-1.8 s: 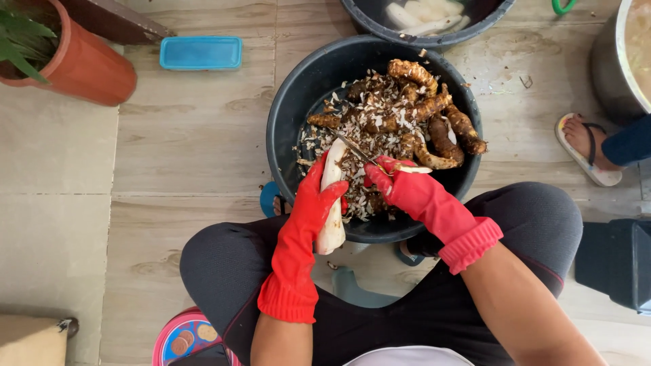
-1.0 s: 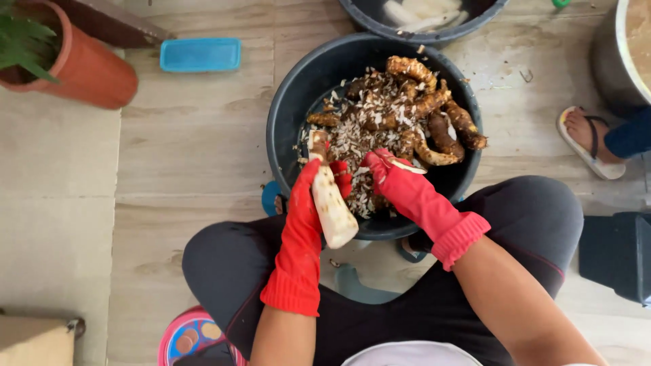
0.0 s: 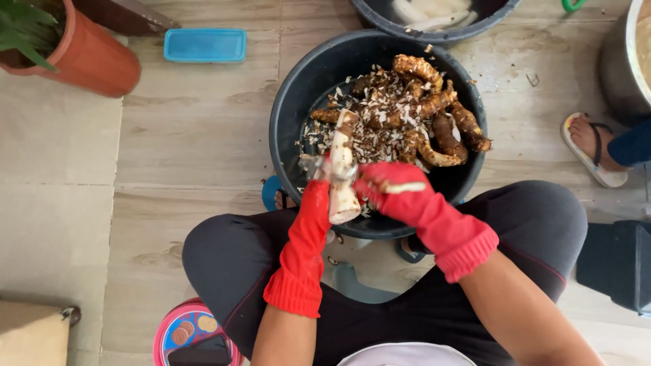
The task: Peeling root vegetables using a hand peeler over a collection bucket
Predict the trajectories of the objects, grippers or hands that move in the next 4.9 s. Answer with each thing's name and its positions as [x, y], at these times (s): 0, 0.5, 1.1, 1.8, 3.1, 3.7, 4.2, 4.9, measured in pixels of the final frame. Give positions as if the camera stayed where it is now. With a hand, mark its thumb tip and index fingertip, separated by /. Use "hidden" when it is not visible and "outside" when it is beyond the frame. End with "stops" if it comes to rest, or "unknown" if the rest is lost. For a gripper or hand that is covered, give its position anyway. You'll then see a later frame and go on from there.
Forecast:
white partly peeled root: [343, 168] [330, 167] [348, 178] [338, 168] [337, 171] [338, 174] [332, 170] [323, 164]
metal hand peeler with pale handle: [360, 178] [368, 172] [380, 156] [372, 166] [375, 156] [372, 159] [370, 165] [363, 174]
left hand: [329, 168]/[349, 172] [348, 173]/[322, 145] [368, 189]/[342, 155] [355, 181]/[324, 153] [347, 175]/[330, 152] [359, 180]/[330, 153] [356, 178]/[324, 151] [318, 166]/[315, 149]
right hand: [353, 181]/[362, 175] [363, 178]/[370, 172] [366, 163]/[378, 165] [361, 172]/[373, 172] [367, 164]/[381, 167] [375, 158]/[388, 164] [360, 166]/[376, 170] [363, 181]/[375, 186]

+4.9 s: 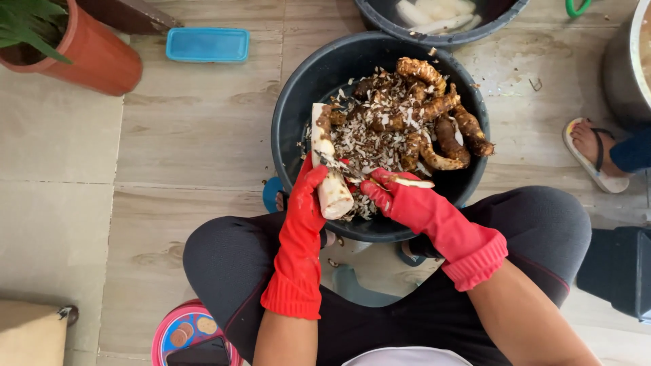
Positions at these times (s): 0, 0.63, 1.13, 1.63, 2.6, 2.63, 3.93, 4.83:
white partly peeled root: [328, 165] [340, 170] [342, 166] [338, 163] [336, 165] [333, 164] [341, 166] [332, 172]
metal hand peeler with pale handle: [368, 176] [374, 163] [375, 170] [367, 179] [369, 174] [366, 181] [365, 176] [363, 188]
left hand: [322, 166]/[319, 149] [315, 175]/[319, 163] [322, 167]/[332, 162] [303, 159]/[324, 150] [313, 168]/[338, 167] [313, 168]/[338, 166] [320, 187]/[324, 183] [321, 199]/[310, 199]
right hand: [368, 183]/[380, 188] [366, 176]/[376, 171] [364, 180]/[374, 172] [360, 189]/[369, 182] [362, 186]/[369, 178] [360, 192]/[366, 183] [359, 179]/[368, 173] [356, 198]/[361, 190]

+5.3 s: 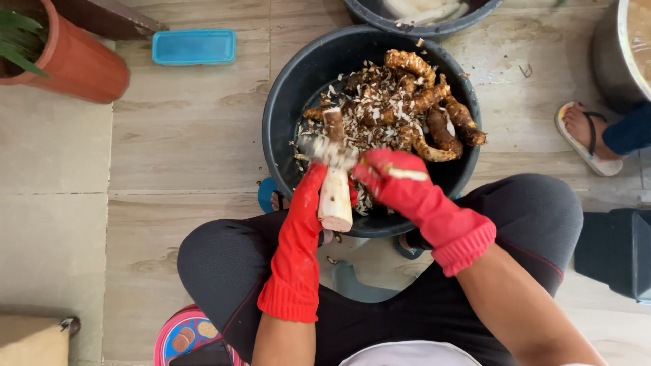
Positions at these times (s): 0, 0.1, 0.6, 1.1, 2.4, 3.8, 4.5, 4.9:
white partly peeled root: [335, 173] [335, 170] [340, 176] [323, 167] [328, 175] [333, 185] [350, 189] [349, 187]
metal hand peeler with pale handle: [362, 163] [355, 180] [369, 147] [363, 172] [364, 161] [363, 159] [388, 131] [393, 124]
left hand: [318, 161]/[344, 171] [324, 168]/[346, 171] [337, 169]/[334, 150] [342, 175]/[318, 145] [348, 178]/[310, 150] [331, 166]/[340, 167] [363, 192]/[348, 165] [363, 190]/[341, 160]
right hand: [353, 173]/[362, 165] [349, 184]/[357, 175] [357, 158]/[372, 158] [359, 181]/[371, 175] [362, 168]/[376, 168] [353, 157]/[354, 165] [381, 134]/[390, 146] [364, 160]/[376, 166]

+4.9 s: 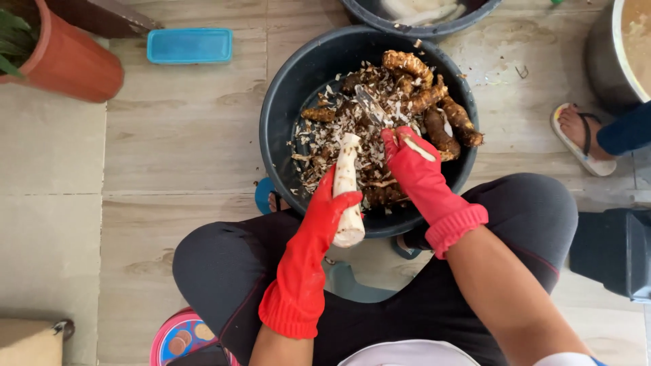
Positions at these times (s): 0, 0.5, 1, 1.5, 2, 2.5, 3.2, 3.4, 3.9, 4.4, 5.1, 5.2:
white partly peeled root: [347, 189] [323, 176] [328, 177] [326, 178] [327, 177] [329, 174] [330, 170] [332, 171] [340, 174] [306, 161] [325, 168] [338, 175]
metal hand peeler with pale handle: [391, 126] [355, 170] [359, 159] [361, 167] [358, 171] [350, 176] [363, 157] [370, 144] [362, 154] [346, 190] [366, 149] [360, 159]
left hand: [361, 192]/[339, 162] [346, 179]/[315, 151] [343, 179]/[318, 152] [347, 183]/[312, 155] [346, 183]/[311, 158] [355, 193]/[330, 166] [352, 195]/[332, 173] [352, 192]/[327, 164] [331, 170]/[332, 157] [313, 161]/[331, 156] [304, 160]/[336, 163] [328, 167]/[341, 163]
right hand: [362, 162]/[373, 168] [348, 175]/[363, 172] [354, 164]/[367, 162] [352, 176]/[368, 175] [354, 178]/[370, 179] [349, 184]/[360, 177] [359, 167]/[369, 170] [362, 158]/[371, 164] [351, 164]/[361, 160] [345, 198]/[350, 188] [358, 159]/[366, 153] [353, 169]/[361, 163]

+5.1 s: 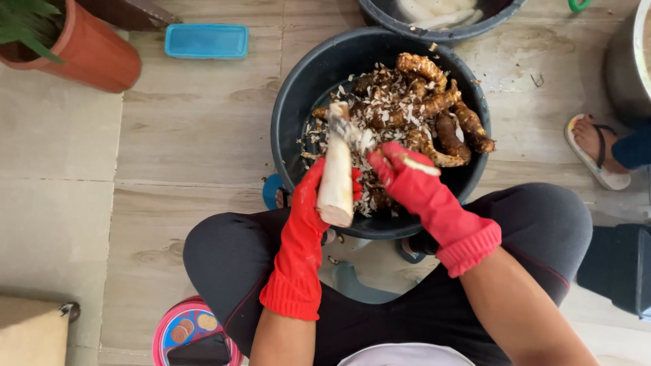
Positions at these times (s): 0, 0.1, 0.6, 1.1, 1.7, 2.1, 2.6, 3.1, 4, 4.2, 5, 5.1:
white partly peeled root: [338, 168] [351, 175] [334, 186] [334, 178] [347, 187] [334, 179] [343, 186] [339, 180] [339, 180] [340, 181] [352, 187] [344, 181]
metal hand peeler with pale handle: [379, 150] [373, 161] [366, 176] [384, 149] [380, 146] [368, 165] [366, 166] [388, 150] [382, 159] [384, 157] [393, 133] [394, 140]
left hand: [317, 159]/[349, 164] [341, 167]/[354, 163] [337, 182]/[338, 165] [332, 170]/[337, 149] [351, 180]/[354, 159] [325, 163]/[345, 167] [344, 187]/[345, 165] [342, 178]/[348, 157] [345, 174]/[339, 149] [344, 176]/[340, 150] [351, 183]/[352, 151] [344, 175]/[345, 150]
right hand: [371, 160]/[379, 155] [365, 170]/[373, 165] [362, 182]/[369, 173] [373, 161]/[383, 161] [370, 159]/[383, 160] [358, 171]/[365, 168] [359, 170]/[367, 166] [377, 163]/[388, 160] [371, 168]/[383, 159] [376, 171]/[388, 161] [390, 148]/[397, 145] [384, 153]/[393, 149]

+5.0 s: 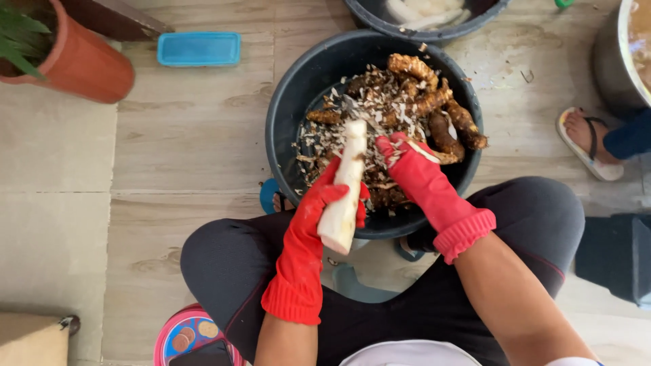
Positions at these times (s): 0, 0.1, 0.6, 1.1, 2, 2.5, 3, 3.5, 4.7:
white partly peeled root: [347, 188] [339, 183] [335, 180] [332, 187] [328, 162] [333, 168] [336, 166] [322, 161] [342, 174]
metal hand peeler with pale handle: [387, 134] [388, 140] [382, 154] [388, 136] [357, 178] [366, 165] [373, 150] [362, 184] [370, 169]
left hand: [345, 185]/[346, 153] [338, 177]/[339, 152] [331, 171]/[344, 157] [325, 171]/[349, 166] [310, 168]/[322, 163] [302, 180]/[315, 176] [319, 166]/[329, 157] [307, 166]/[323, 158] [358, 198]/[346, 166]
right hand: [384, 149]/[391, 146] [378, 154]/[387, 150] [369, 165]/[377, 161] [389, 139]/[386, 139] [363, 187]/[359, 174] [357, 174]/[360, 165] [363, 166]/[371, 159] [355, 196]/[357, 183] [364, 171]/[372, 161]

